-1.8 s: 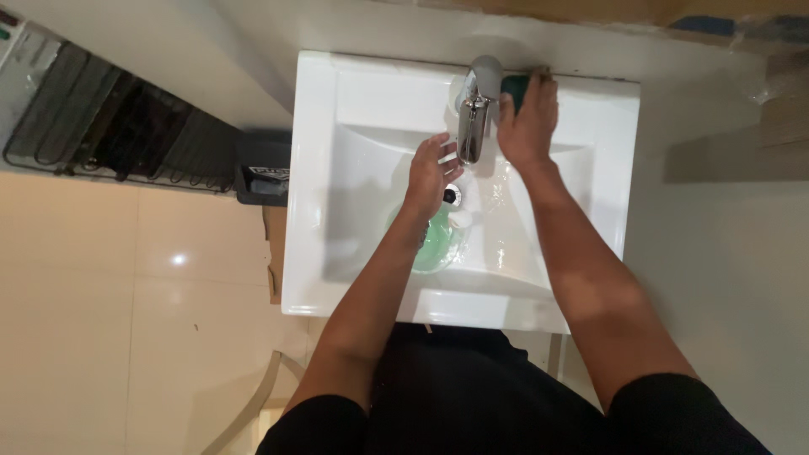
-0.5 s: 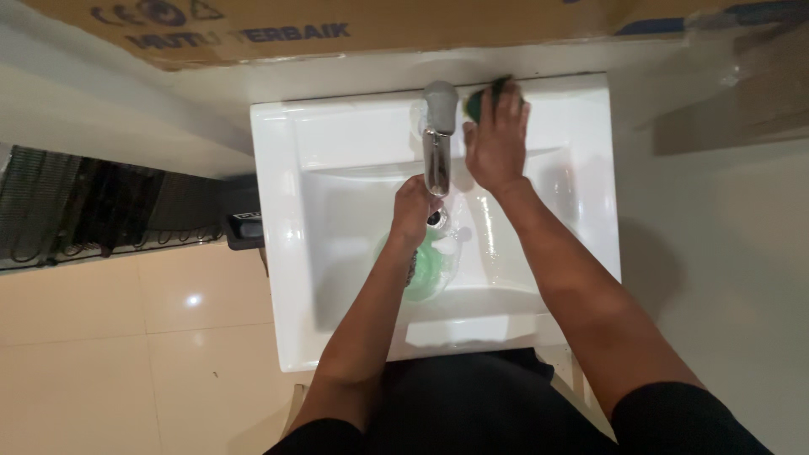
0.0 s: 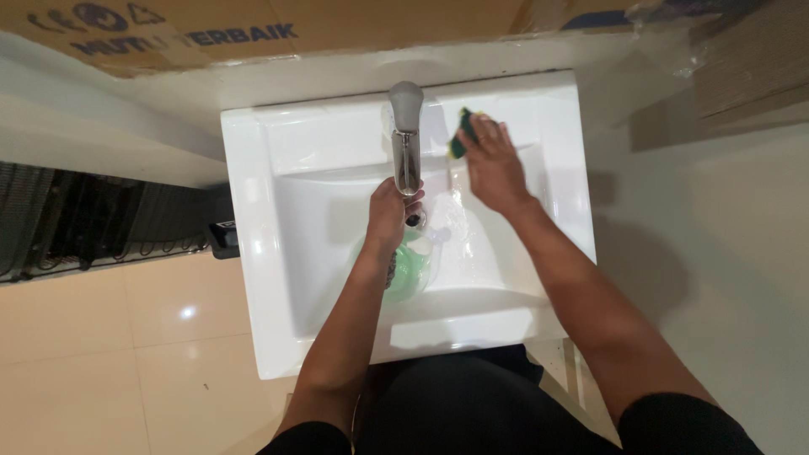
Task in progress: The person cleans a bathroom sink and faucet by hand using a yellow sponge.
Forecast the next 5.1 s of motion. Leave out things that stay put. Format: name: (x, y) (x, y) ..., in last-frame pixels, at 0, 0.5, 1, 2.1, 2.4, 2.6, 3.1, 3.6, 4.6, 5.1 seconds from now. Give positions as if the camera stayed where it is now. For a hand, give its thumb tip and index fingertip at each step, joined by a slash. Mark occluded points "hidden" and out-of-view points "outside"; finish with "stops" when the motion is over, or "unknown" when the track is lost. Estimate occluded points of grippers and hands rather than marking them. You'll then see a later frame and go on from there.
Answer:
yellow and green sponge: (465, 133) (479, 106) (484, 143) (558, 112) (574, 87) (549, 97) (438, 164) (411, 200) (402, 207) (472, 159)
left hand: (402, 180)/(413, 178) (420, 188)/(426, 187) (421, 174)/(422, 183) (392, 183)/(404, 183) (381, 183)/(394, 184) (381, 185)/(394, 184) (392, 179)/(405, 174) (392, 184)/(404, 180) (377, 187)/(382, 177) (428, 174)/(433, 171)
right hand: (469, 159)/(460, 136) (480, 127)/(482, 97) (489, 163)/(483, 144) (564, 138)/(563, 112) (581, 101)/(587, 84) (552, 114)/(557, 97) (451, 184)/(448, 143) (431, 179)/(411, 184) (393, 179)/(395, 190) (491, 152)/(473, 141)

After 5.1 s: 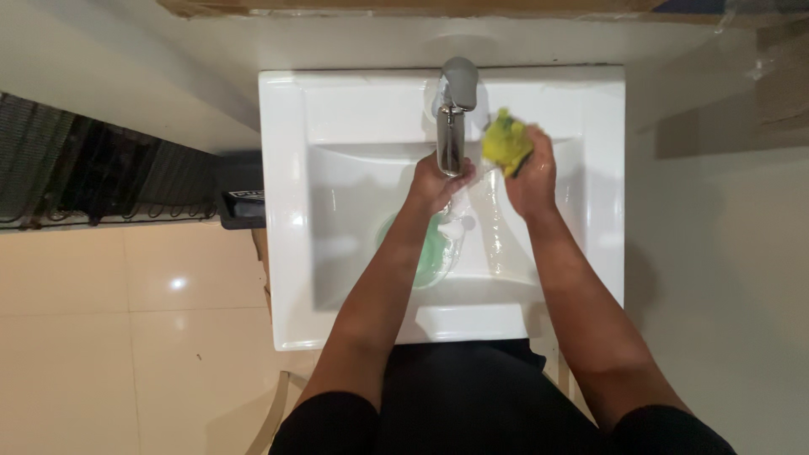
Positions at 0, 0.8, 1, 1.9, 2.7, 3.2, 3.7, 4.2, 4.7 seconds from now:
yellow and green sponge: (506, 143) (490, 114) (504, 94) (527, 87) (544, 108) (508, 107) (568, 98) (566, 112) (577, 92)
left hand: (454, 157)/(459, 155) (452, 164)/(455, 167) (452, 166)/(455, 166) (436, 164)/(441, 168) (435, 166)/(441, 164) (439, 155)/(443, 155) (430, 156)/(436, 158) (419, 159)/(434, 161) (419, 167)/(432, 170)
right hand: (526, 137)/(508, 125) (488, 139)/(484, 119) (499, 110)/(501, 92) (535, 98)/(536, 80) (552, 122)/(550, 105) (516, 124)/(516, 102) (579, 113)/(574, 93) (572, 125)/(573, 109) (585, 105)/(588, 81)

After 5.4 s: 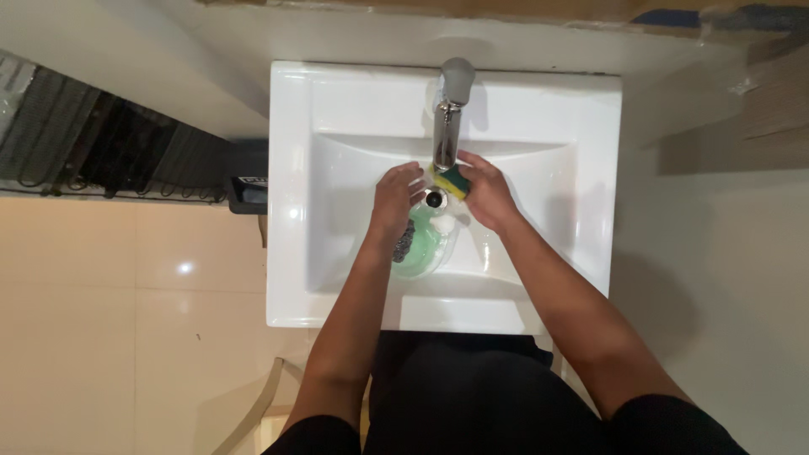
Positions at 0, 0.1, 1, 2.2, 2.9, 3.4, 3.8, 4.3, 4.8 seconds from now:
yellow and green sponge: (451, 182) (439, 183) (449, 186) (497, 115) (530, 124) (533, 99) (553, 110) (540, 123) (443, 183)
left hand: (409, 170)/(416, 165) (411, 171)/(414, 162) (431, 168)/(432, 146) (418, 165)/(427, 166) (415, 162)/(432, 165) (433, 158)/(440, 160) (439, 162)/(440, 154) (430, 155)/(440, 160) (427, 164)/(425, 156)
right hand: (466, 167)/(457, 153) (453, 165)/(441, 159) (460, 159)/(442, 159) (495, 133)/(500, 113) (534, 136)/(532, 121) (545, 104)/(535, 86) (566, 117)/(557, 103) (549, 134)/(544, 120) (461, 165)/(450, 161)

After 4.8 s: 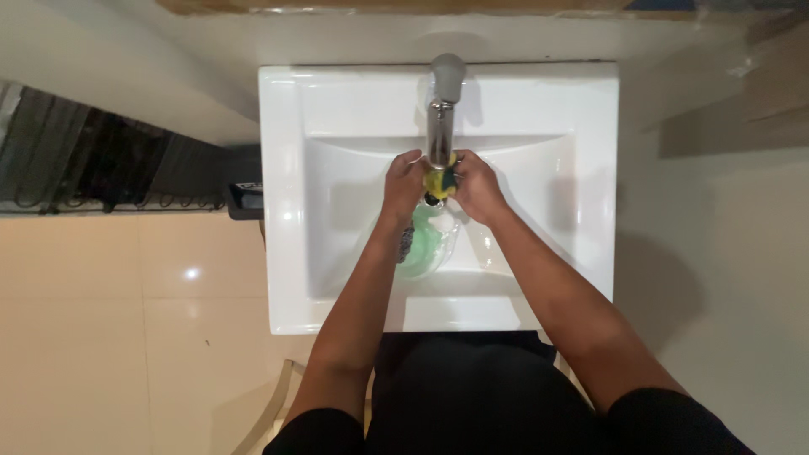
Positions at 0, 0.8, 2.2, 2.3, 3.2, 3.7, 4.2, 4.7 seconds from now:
yellow and green sponge: (440, 181) (424, 164) (372, 82) (395, 91) (446, 178) (451, 176) (375, 122) (290, 85)
left hand: (422, 162)/(420, 154) (420, 156)/(428, 154) (394, 98)/(362, 66) (414, 108)/(390, 71) (440, 155)/(452, 158) (449, 153)/(454, 162) (377, 130)/(377, 121) (308, 108)/(284, 72)
right hand: (457, 162)/(446, 159) (437, 156)/(432, 166) (453, 154)/(435, 162) (451, 154)/(434, 159) (487, 163)/(474, 171) (476, 159)/(461, 170) stops

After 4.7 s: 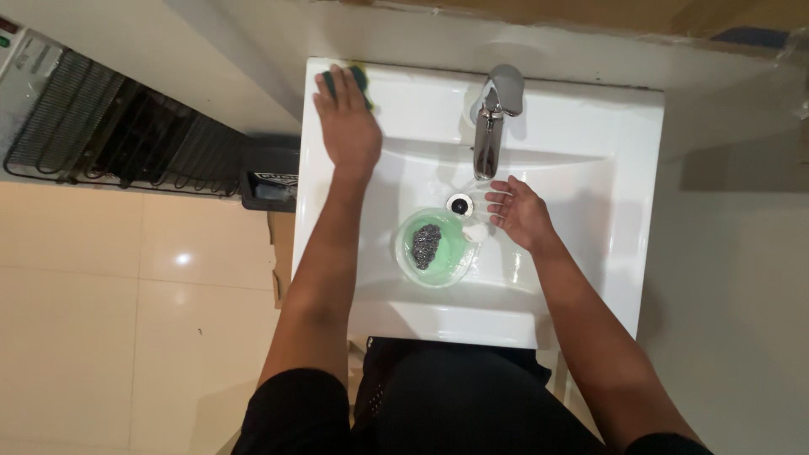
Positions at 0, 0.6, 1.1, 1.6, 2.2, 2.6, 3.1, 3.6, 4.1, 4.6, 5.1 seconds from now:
yellow and green sponge: (346, 83) (465, 133) (476, 174) (484, 183) (435, 116) (460, 104) (426, 98) (437, 114) (378, 87) (354, 114) (334, 85)
left hand: (359, 108)/(343, 70) (458, 158)/(461, 117) (471, 179)/(474, 167) (490, 165)/(486, 184) (434, 123)/(434, 114) (470, 140)/(468, 103) (436, 127)/(436, 95) (444, 141)/(445, 110) (386, 112)/(385, 81) (362, 144)/(358, 109) (339, 109)/(337, 78)
right hand: (512, 178)/(494, 187) (500, 171)/(479, 177) (487, 183)/(485, 173) (505, 181)/(495, 184) (517, 189)/(501, 189) (515, 188)/(498, 189) (504, 189)/(490, 191) stops

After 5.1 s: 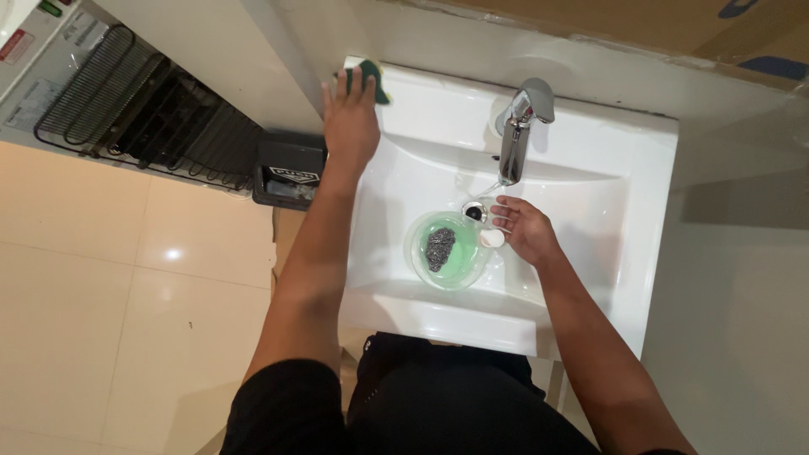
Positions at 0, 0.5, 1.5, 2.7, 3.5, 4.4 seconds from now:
yellow and green sponge: (365, 82) (369, 131) (484, 159) (495, 200) (448, 99) (475, 102)
left hand: (367, 106)/(368, 76) (375, 154)/(376, 126) (478, 187)/(489, 162) (498, 186)/(498, 191) (460, 108)/(455, 83) (486, 133)/(489, 101)
right hand: (514, 202)/(500, 202) (511, 197)/(497, 197) (489, 185)/(483, 187) (513, 195)/(507, 195) (523, 195)/(513, 194) (522, 198)/(510, 199)

